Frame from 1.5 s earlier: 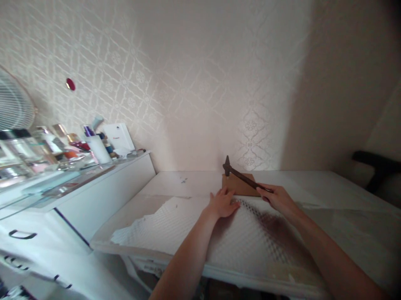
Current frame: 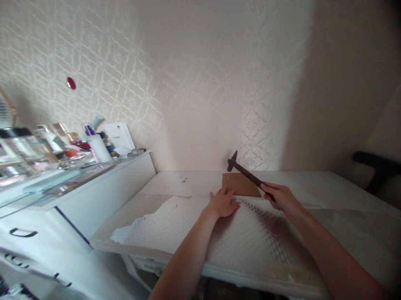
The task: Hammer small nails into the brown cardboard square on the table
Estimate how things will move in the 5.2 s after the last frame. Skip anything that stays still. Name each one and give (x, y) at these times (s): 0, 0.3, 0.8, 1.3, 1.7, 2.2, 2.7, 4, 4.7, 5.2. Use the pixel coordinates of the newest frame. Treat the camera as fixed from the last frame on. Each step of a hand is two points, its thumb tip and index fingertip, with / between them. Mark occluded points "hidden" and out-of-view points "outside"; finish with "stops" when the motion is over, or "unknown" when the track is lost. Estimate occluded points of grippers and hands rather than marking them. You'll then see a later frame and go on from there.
dark hammer: (248, 174) (247, 177) (247, 177) (247, 178) (247, 177) (254, 178) (262, 176) (256, 184) (264, 184) (265, 187)
right hand: (260, 185)/(256, 185) (259, 186)/(256, 185) (259, 187)/(256, 185) (259, 187)/(256, 186) (260, 186)/(257, 186) (266, 187)/(264, 183) (273, 188)/(274, 185) (261, 197)/(262, 191) (268, 193)/(274, 191) (267, 198)/(274, 198)

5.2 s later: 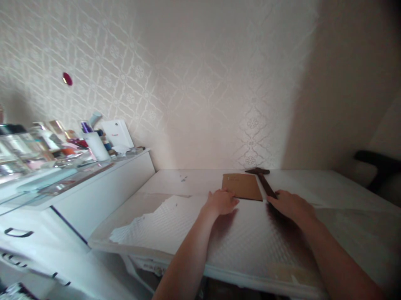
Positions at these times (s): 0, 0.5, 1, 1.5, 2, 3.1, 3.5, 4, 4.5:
brown cardboard square: (241, 187) (241, 191) (241, 193) (235, 193) stops
small metal nail: hidden hidden hidden hidden hidden (220, 168) (222, 177) (223, 183) (224, 184)
left hand: (240, 201)/(236, 196) (237, 196)/(229, 200) (229, 185)/(225, 188) (214, 178)/(215, 175) (178, 174)/(178, 173) (218, 171)/(219, 169) (222, 179)/(224, 177) (223, 184)/(224, 182) (224, 185)/(225, 184)
right hand: (268, 197)/(275, 197) (271, 193)/(280, 197) (246, 196)/(247, 186) (240, 201)/(239, 194) stops

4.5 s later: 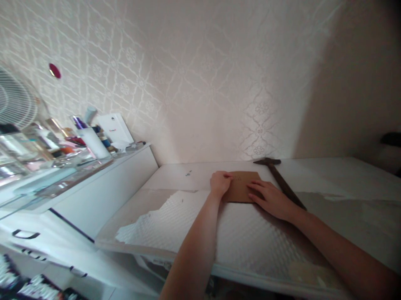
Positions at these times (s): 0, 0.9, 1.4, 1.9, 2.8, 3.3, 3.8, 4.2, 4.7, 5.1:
dark hammer: (281, 182) (281, 182) (277, 176) (277, 167) (259, 167) (252, 173) (253, 173) (254, 171) (253, 175) (254, 175)
left hand: (231, 178)/(232, 177) (232, 175)/(232, 177) (235, 173)/(236, 172) (264, 202)/(250, 186) (255, 196)/(247, 182) stops
right hand: (250, 195)/(247, 186) (267, 184)/(268, 174) (282, 188)/(281, 177) (278, 175)/(279, 168) (265, 180)/(259, 173) (263, 186)/(254, 179) stops

